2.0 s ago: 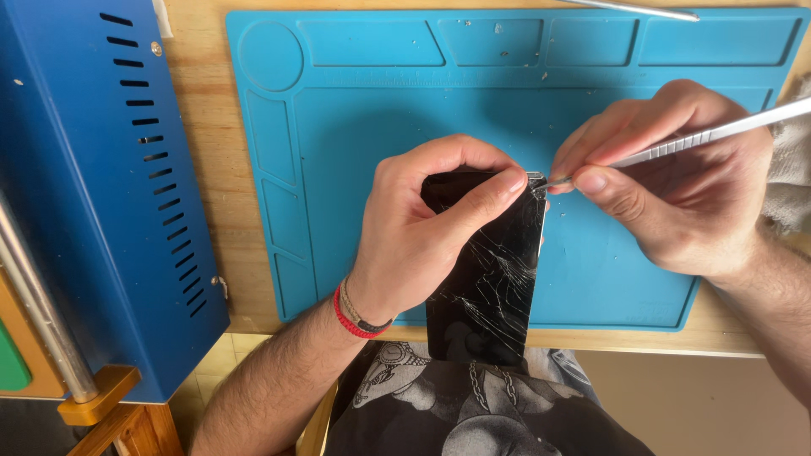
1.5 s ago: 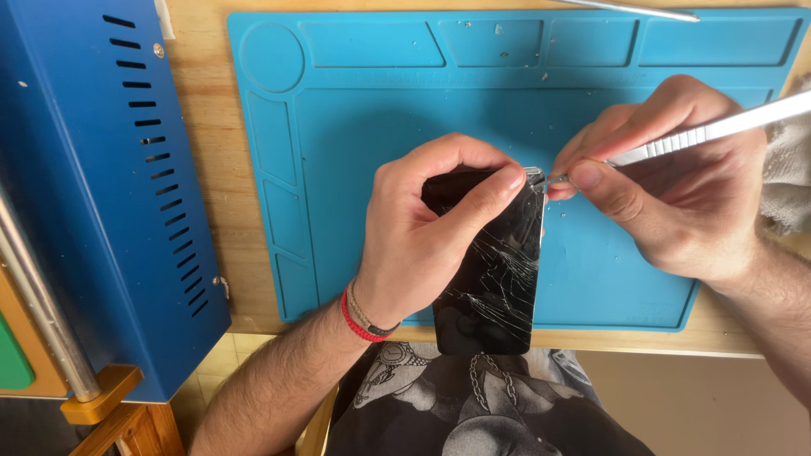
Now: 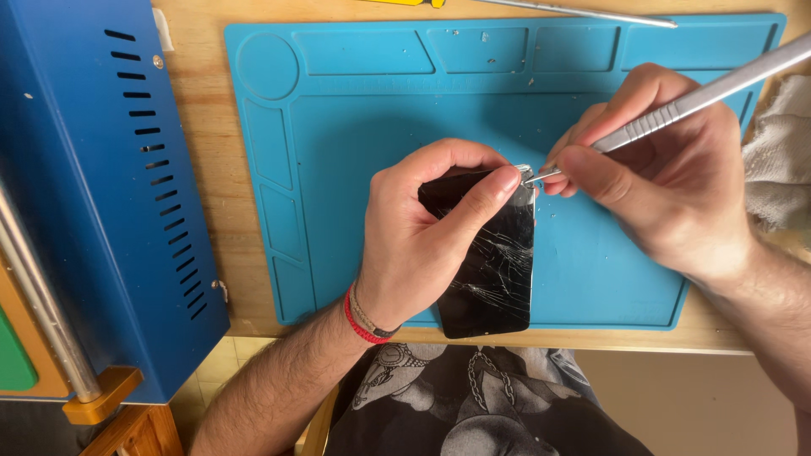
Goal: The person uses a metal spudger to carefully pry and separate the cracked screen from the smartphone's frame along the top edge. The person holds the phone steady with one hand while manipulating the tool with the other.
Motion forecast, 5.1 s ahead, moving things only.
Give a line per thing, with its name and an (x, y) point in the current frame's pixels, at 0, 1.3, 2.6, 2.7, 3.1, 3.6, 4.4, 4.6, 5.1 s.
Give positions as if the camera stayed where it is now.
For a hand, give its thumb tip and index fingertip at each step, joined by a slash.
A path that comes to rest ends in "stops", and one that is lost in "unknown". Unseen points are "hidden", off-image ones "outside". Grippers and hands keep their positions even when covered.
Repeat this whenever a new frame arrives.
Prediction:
silver scalpel-like metal spudger: (678, 109) (679, 122) (725, 111) (720, 111) (685, 122) (678, 114) (664, 126) (661, 125) (654, 123)
left hand: (512, 172)/(510, 183) (506, 167)/(510, 181) (510, 175)/(512, 192) (510, 177)/(515, 191) (510, 173)/(518, 188) (490, 158)/(506, 177) (475, 151)/(503, 158) (475, 149)/(503, 157) (475, 151)/(499, 165)
right hand: (563, 162)/(600, 145) (577, 154)/(597, 145) (619, 116)/(614, 106) (627, 137)/(622, 119) (575, 164)/(605, 140) (581, 141)/(619, 123) (570, 144)/(604, 132) (569, 142)/(602, 129) (566, 143)/(598, 128)

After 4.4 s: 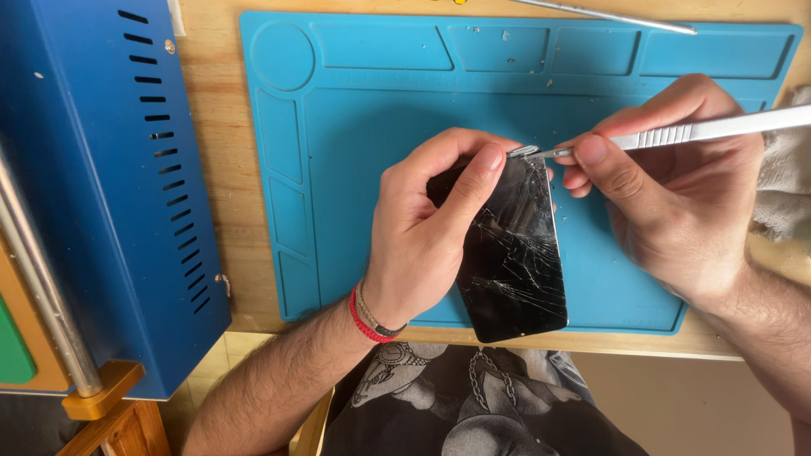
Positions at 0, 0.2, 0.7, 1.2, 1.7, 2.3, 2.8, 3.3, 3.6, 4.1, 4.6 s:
silver scalpel-like metal spudger: (682, 133) (679, 132) (673, 129) (670, 126) (674, 121) (678, 151) (671, 139) (675, 142) (672, 145) (669, 143) (677, 136)

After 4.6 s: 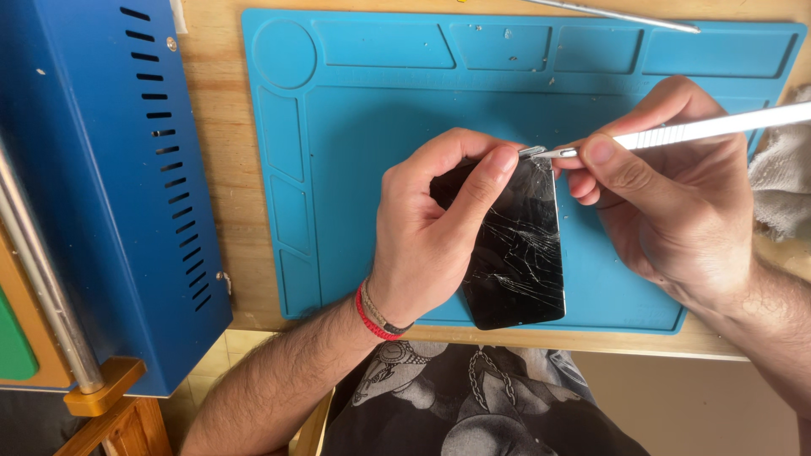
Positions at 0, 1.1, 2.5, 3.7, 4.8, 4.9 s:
silver scalpel-like metal spudger: (678, 133) (675, 139) (681, 146) (671, 145) (691, 150) (678, 153)
left hand: (505, 153)/(521, 164) (505, 151)/(521, 162) (506, 150)/(523, 158) (506, 148)/(519, 156) (511, 164)/(535, 182) (512, 165)/(532, 177)
right hand: (595, 151)/(619, 143) (593, 150)/(621, 143) (598, 148)/(633, 144) (592, 149)/(623, 145) (628, 161)/(638, 147) (608, 171)/(629, 156)

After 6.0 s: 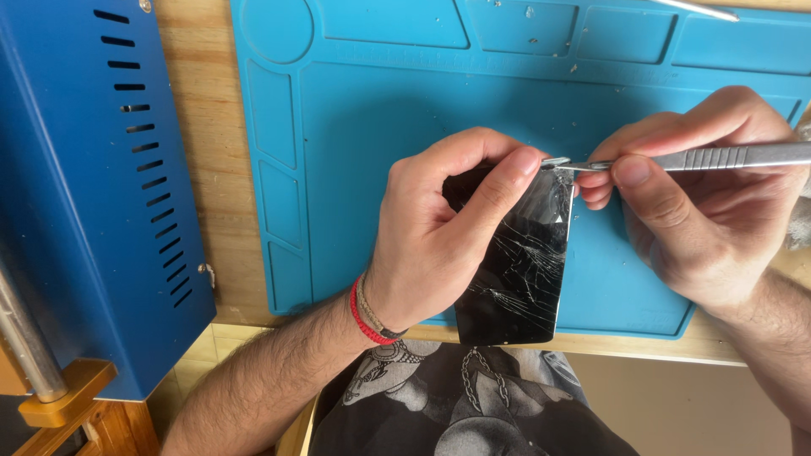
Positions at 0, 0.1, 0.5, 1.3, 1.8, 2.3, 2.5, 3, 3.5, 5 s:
silver scalpel-like metal spudger: (712, 158) (710, 159) (707, 163) (702, 209) (643, 308) (684, 204) (651, 207) (708, 126) (660, 105) (678, 201)
left hand: (529, 156)/(536, 181) (530, 158)/(538, 182) (531, 156)/(537, 180) (535, 162)/(553, 172) (536, 162)/(552, 176) (537, 166)/(548, 182) (542, 168)/(547, 188) (544, 165)/(557, 192) (531, 161)/(562, 197) (534, 160)/(561, 194)
right hand: (628, 162)/(653, 154) (627, 163)/(653, 152) (625, 168)/(647, 157) (606, 201)/(633, 187) (579, 247)/(584, 243) (588, 199)/(602, 148) (556, 178)/(565, 158) (629, 94)/(638, 99) (584, 48)/(590, 57) (567, 187)/(590, 178)

